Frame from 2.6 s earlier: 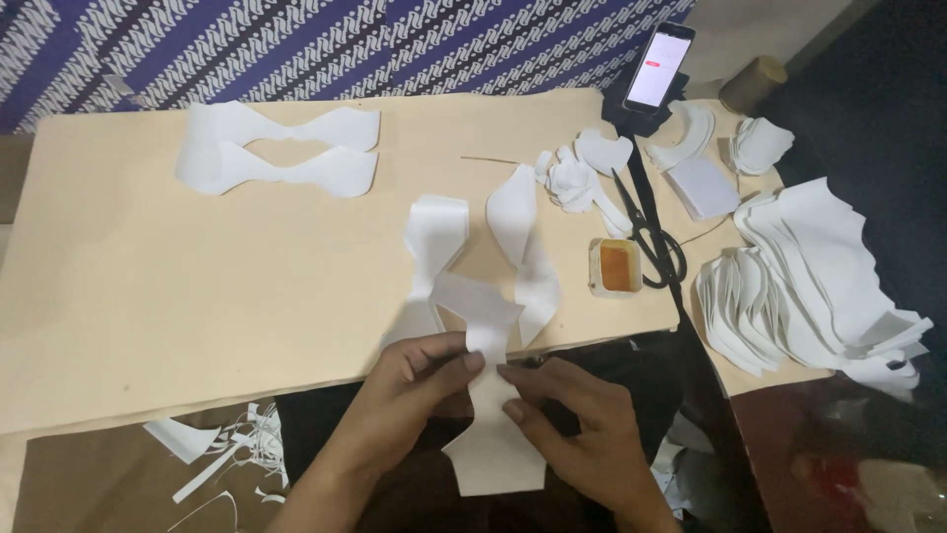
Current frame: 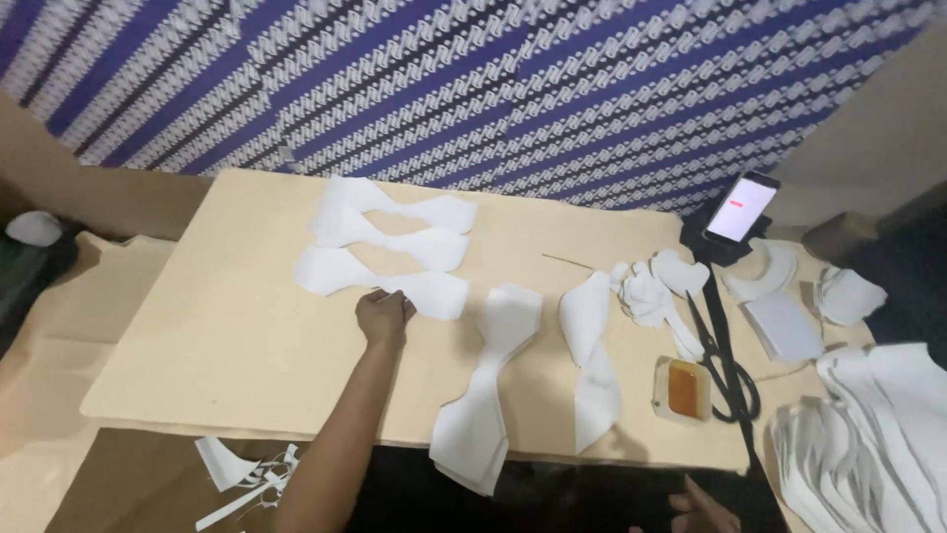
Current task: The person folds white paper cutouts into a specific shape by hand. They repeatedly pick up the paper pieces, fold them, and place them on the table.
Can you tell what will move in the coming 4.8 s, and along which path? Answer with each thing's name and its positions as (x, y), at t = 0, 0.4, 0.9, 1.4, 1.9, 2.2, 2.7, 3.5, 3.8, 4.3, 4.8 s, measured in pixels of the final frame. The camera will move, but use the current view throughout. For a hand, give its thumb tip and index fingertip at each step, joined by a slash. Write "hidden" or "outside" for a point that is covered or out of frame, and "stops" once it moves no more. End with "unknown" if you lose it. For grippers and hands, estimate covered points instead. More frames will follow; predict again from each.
white hourglass-shaped cutout: (485, 378) (485, 378) (496, 360) (492, 359) (507, 378) (526, 409) (548, 445) (535, 424) (552, 439) (570, 452) (574, 470)
left hand: (401, 294)/(388, 295) (420, 312)/(396, 307) (493, 360)/(473, 354) (476, 348)/(478, 340) (517, 385)/(528, 374) (532, 412)/(532, 391) (562, 472)/(557, 425) (543, 431)/(547, 414) (536, 412)/(564, 407) (570, 471)/(585, 464) (563, 470)/(538, 484)
right hand: outside/(689, 471) (671, 455)/(710, 429) (649, 383)/(664, 386) (694, 417)/(706, 411) (695, 422)/(720, 401) (687, 452)/(695, 423) (614, 480)/(605, 437) outside (587, 506)/(631, 462) (590, 500)/(588, 455) (586, 510)/(607, 477)

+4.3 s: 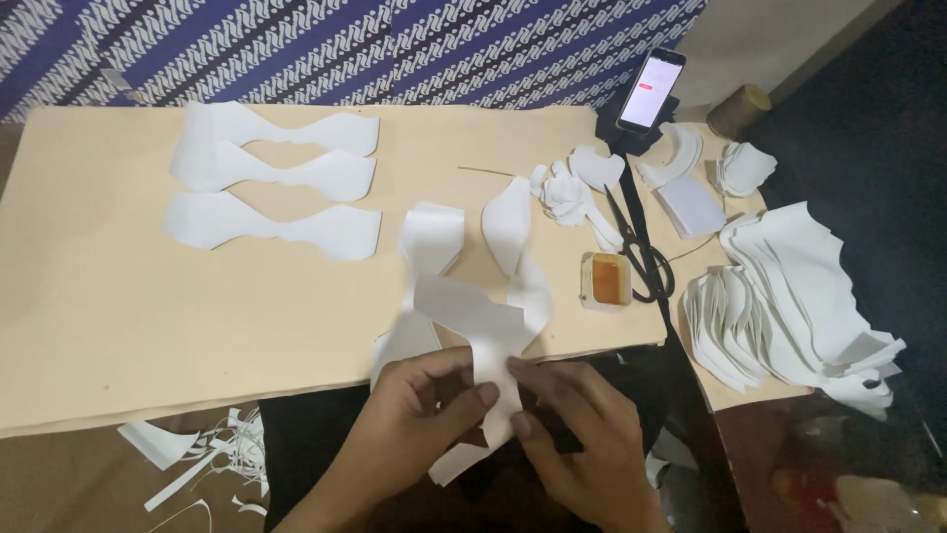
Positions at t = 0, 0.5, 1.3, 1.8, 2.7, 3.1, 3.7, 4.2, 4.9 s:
white hourglass-shaped cutout: (493, 370) (500, 386) (480, 405) (473, 401) (224, 258) (271, 280) (255, 282) stops
white hourglass-shaped cutout: (417, 289) (417, 289) (417, 289) (417, 289) (417, 289) (417, 289) (417, 289) (439, 291) (433, 295)
left hand: (499, 387)/(513, 377) (491, 388)/(468, 407) (476, 367)/(481, 340) (464, 357)/(464, 326) (253, 270)/(215, 275) (284, 283)/(264, 292) (436, 302)/(412, 287) (439, 293)/(418, 292) (418, 292)/(412, 292)
right hand: (518, 411)/(513, 369) (518, 419)/(535, 385) (527, 425)/(514, 413) (522, 465)/(527, 453) unknown

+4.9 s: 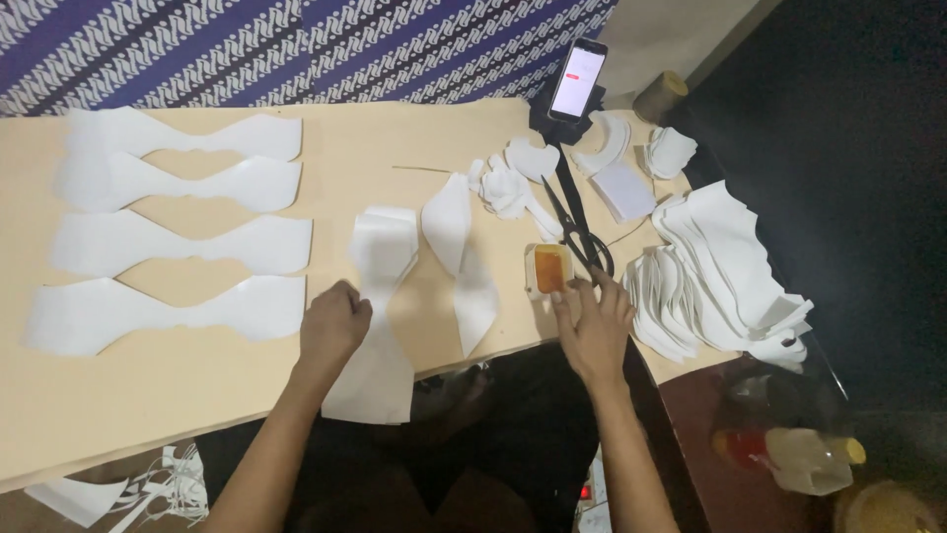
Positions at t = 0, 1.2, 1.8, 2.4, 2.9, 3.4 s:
white hourglass-shaped cutout: (376, 308) (437, 374) (438, 391) (437, 365) (431, 348) (445, 381)
left hand: (361, 306)/(355, 306) (440, 393)/(437, 359) (439, 406)/(453, 375) (440, 393)/(449, 368) (424, 369)/(438, 350) (457, 402)/(429, 426)
right hand: (556, 296)/(570, 299) (511, 410)/(513, 370) (516, 396)/(497, 369) (516, 407)/(489, 371) (486, 450)/(509, 381) (478, 415)/(482, 353)

